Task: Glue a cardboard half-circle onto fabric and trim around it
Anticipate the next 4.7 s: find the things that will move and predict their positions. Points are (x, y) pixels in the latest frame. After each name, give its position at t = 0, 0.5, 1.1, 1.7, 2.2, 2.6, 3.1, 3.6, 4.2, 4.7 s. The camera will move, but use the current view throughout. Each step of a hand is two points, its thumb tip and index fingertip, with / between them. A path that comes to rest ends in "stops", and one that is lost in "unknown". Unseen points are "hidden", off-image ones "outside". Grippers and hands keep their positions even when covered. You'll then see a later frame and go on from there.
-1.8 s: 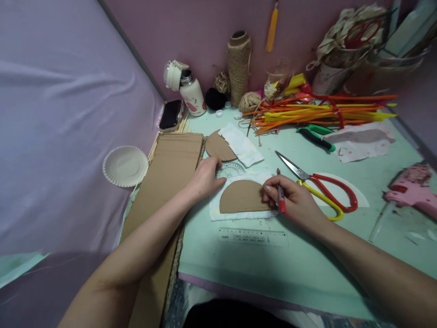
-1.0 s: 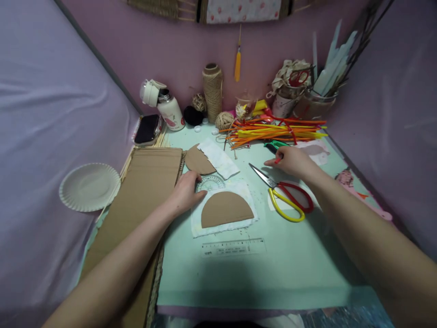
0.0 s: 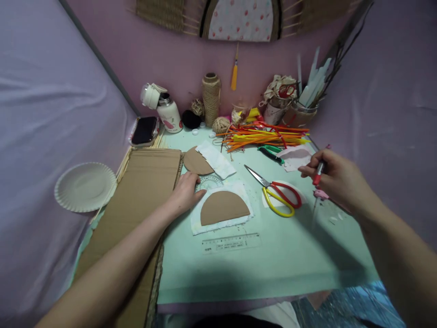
red and grey pen: (272, 168) (279, 173) (259, 184) (253, 191) (255, 196) (248, 207) stops
clear plastic protractor: (209, 183) (209, 183) (209, 183) (217, 183) (229, 209) (227, 210) stops
left hand: (204, 189)/(200, 184) (204, 190)/(203, 179) (207, 190)/(206, 179) (214, 191)/(214, 174) (222, 218)/(225, 204) (216, 220)/(219, 204) (211, 224)/(215, 213) stops

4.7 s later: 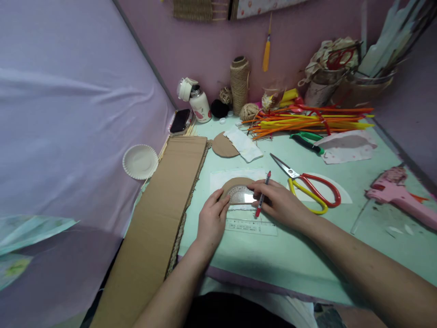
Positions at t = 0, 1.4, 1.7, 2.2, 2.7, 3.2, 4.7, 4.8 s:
left hand: (226, 203)/(231, 196) (226, 202)/(231, 195) (226, 203)/(231, 196) (227, 203)/(231, 197) (228, 204)/(234, 197) (235, 210)/(236, 197) (237, 217)/(245, 197) (238, 218)/(246, 198)
right hand: (256, 200)/(253, 199) (255, 200)/(253, 199) (256, 200)/(252, 197) (256, 200)/(251, 196) (256, 200)/(251, 197) (256, 201)/(251, 197) (268, 205)/(252, 193) (267, 203)/(258, 197)

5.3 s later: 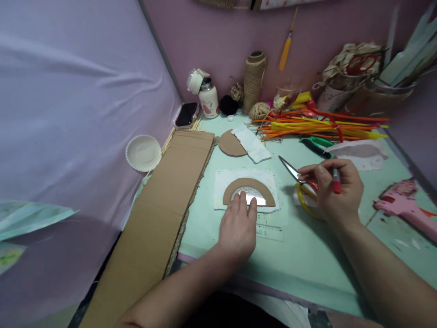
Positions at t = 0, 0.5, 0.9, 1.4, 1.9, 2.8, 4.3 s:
red and grey pen: (336, 175) (308, 178) (278, 195) (270, 199) stops
left hand: (245, 218)/(252, 199) (249, 218)/(253, 199) (246, 219)/(252, 198) (245, 218)/(254, 199) (245, 218)/(247, 195) (232, 204)/(235, 190) (235, 203)/(243, 198)
right hand: (314, 164)/(320, 168) (290, 172)/(281, 176) (268, 195)/(262, 186) (261, 204)/(256, 192) stops

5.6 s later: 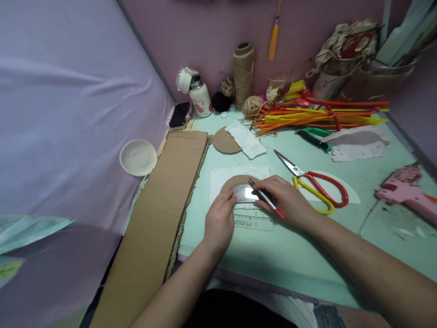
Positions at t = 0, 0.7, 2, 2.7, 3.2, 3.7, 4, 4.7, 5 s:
red and grey pen: (267, 199) (268, 199) (269, 200) (268, 200) (292, 180) (274, 190) (271, 193) (271, 192) (312, 177)
left hand: (231, 203)/(240, 198) (231, 202)/(239, 196) (233, 202)/(242, 195) (233, 202)/(242, 196) (232, 207)/(242, 197) (233, 208)/(244, 196) (238, 210)/(246, 195) (250, 214)/(253, 195) (247, 214)/(253, 195)
right hand: (256, 200)/(252, 193) (257, 200)/(254, 191) (258, 199)/(255, 192) (258, 199)/(255, 193) (276, 179)/(270, 172) (259, 201)/(256, 190) (258, 200)/(251, 191) (258, 198)/(254, 189) (294, 170)/(289, 163)

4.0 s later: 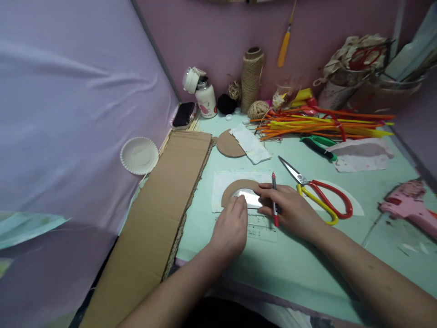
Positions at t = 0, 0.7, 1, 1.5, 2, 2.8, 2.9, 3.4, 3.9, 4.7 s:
red and grey pen: (275, 200) (275, 199) (320, 187) (279, 182) (262, 171) (264, 174) stops
left hand: (240, 215)/(249, 200) (252, 220)/(256, 201) (249, 220)/(255, 201) (251, 216)/(256, 200) stops
right hand: (261, 206)/(254, 196) (262, 205)/(258, 195) (302, 178)/(297, 171) (268, 170)/(266, 179) (250, 172)/(253, 172) (252, 175)/(254, 183) (252, 175)/(254, 184) (251, 176)/(254, 184) (252, 176)/(255, 184) (254, 174)/(256, 179)

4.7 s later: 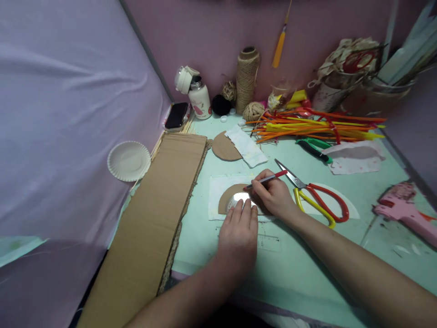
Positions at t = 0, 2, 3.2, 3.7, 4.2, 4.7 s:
red and grey pen: (266, 179) (254, 187) (264, 204) stops
clear plastic protractor: (242, 200) hidden (280, 167) stops
clear plastic ruler: (261, 242) hidden (238, 203) (235, 202) (232, 200) (211, 199)
left hand: (249, 222)/(254, 207) (253, 263)/(255, 240) (238, 196)/(230, 171) (234, 193)/(231, 180) (232, 188)/(214, 168) (214, 185)/(208, 194)
right hand: (252, 180)/(254, 185) (242, 207)/(245, 197) (254, 213)/(256, 213) stops

